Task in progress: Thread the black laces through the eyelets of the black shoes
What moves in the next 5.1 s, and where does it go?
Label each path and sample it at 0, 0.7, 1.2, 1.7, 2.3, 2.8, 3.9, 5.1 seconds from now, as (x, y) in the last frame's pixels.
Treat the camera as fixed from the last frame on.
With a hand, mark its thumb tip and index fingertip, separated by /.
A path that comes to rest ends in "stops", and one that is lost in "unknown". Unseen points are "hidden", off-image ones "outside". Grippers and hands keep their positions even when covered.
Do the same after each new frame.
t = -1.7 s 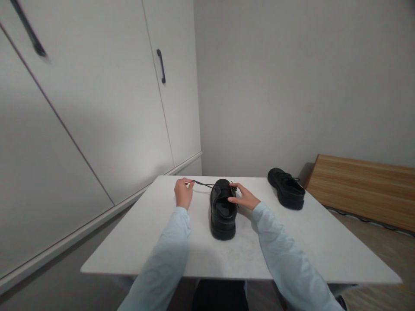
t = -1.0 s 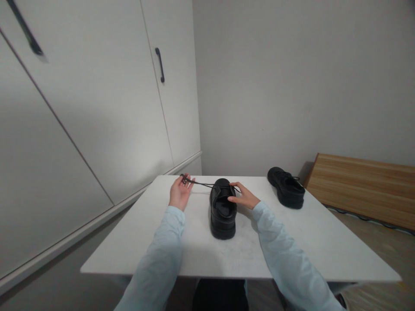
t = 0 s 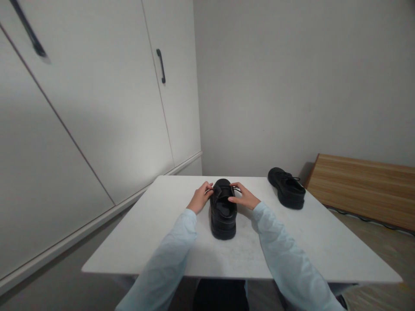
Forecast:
black shoelace: (209, 189) (207, 190) (197, 183) (191, 181) (178, 180) (178, 182) (169, 189) (172, 188)
left hand: (214, 192)/(212, 192) (206, 192)/(209, 188) (193, 184)/(194, 180) (186, 179)/(187, 173) (175, 177)/(172, 173) (173, 185)/(174, 180) (191, 189)/(193, 186) (231, 208)/(232, 204)

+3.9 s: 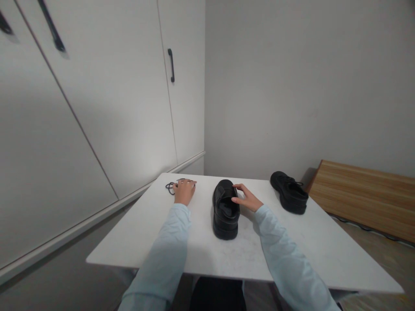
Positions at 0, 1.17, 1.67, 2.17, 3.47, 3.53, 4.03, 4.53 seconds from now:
black leather shoe: (226, 210) (228, 211) (228, 211) (229, 212) (227, 202) (227, 202) (226, 194) (226, 194)
gray insole: hidden hidden hidden hidden (230, 217) (229, 216) (228, 228) (230, 255)
left hand: (193, 187)/(195, 185) (234, 208)/(235, 205) unknown
right hand: (232, 199)/(233, 188) (233, 200)/(235, 188) (233, 199)/(238, 189) (233, 197)/(237, 189) (234, 198)/(234, 187) (235, 195)/(236, 185) (233, 210)/(234, 204) (237, 221)/(237, 212)

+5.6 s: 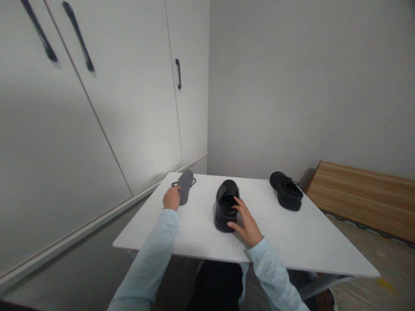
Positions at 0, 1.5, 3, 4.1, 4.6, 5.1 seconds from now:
black leather shoe: (227, 206) (226, 202) (184, 183) (181, 186) stops
black leather shoe: (287, 191) (287, 191) (287, 191) (280, 183) (284, 189) (284, 190)
left hand: (177, 192)/(180, 189) (230, 227)/(234, 216) (185, 194)/(184, 187) (217, 202)/(221, 203) stops
right hand: (228, 223)/(230, 210) (247, 219)/(239, 212) (244, 221)/(237, 219) (279, 191)/(275, 182) (285, 194)/(290, 190) (284, 193)/(285, 190)

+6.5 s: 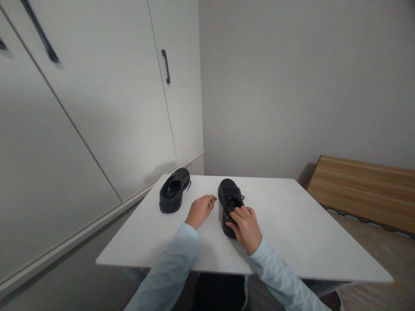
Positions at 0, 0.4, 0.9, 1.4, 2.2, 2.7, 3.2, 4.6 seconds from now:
black shoelace: (234, 194) (234, 194) (239, 193) (236, 196) (235, 194) (240, 192) (241, 192) (225, 191)
left hand: (214, 202)/(218, 201) (223, 198)/(226, 197) (231, 192)/(235, 189) (232, 200)/(234, 191) (231, 199)/(234, 191) (230, 199)/(234, 192) (230, 199)/(233, 192) (215, 186)/(215, 187)
right hand: (228, 220)/(230, 223) (228, 223)/(229, 220) (241, 192)/(240, 191) (234, 197)/(234, 196) (236, 193)/(238, 196) (245, 188)/(247, 190) (255, 183)/(256, 188) (237, 195)/(235, 193)

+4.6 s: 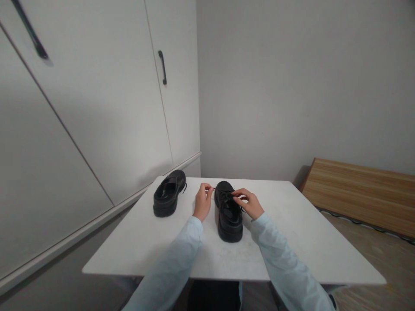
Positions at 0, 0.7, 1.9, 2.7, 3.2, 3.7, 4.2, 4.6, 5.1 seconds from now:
black shoelace: (222, 194) (224, 197) (230, 197) stops
left hand: (211, 188)/(211, 189) (209, 187)/(206, 186) (230, 202)/(229, 196) (227, 199)/(227, 198) stops

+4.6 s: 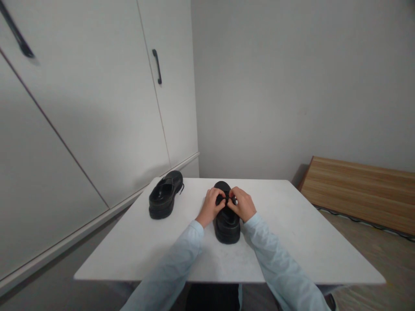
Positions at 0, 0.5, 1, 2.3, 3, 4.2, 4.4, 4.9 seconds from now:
black shoelace: (227, 199) (227, 198) (227, 198) (240, 197) (229, 197) (228, 193) (230, 195) (229, 198)
left hand: (224, 200)/(225, 198) (225, 200)/(226, 198) (224, 200)/(223, 199) (208, 190)/(211, 192) (223, 197)/(225, 192) (225, 201)/(226, 192) stops
right hand: (231, 200)/(229, 199) (232, 199)/(230, 198) (231, 198)/(230, 196) (258, 184)/(263, 184) (230, 196)/(231, 196) (226, 191)/(227, 193) (227, 190)/(230, 193) (227, 195)/(230, 196)

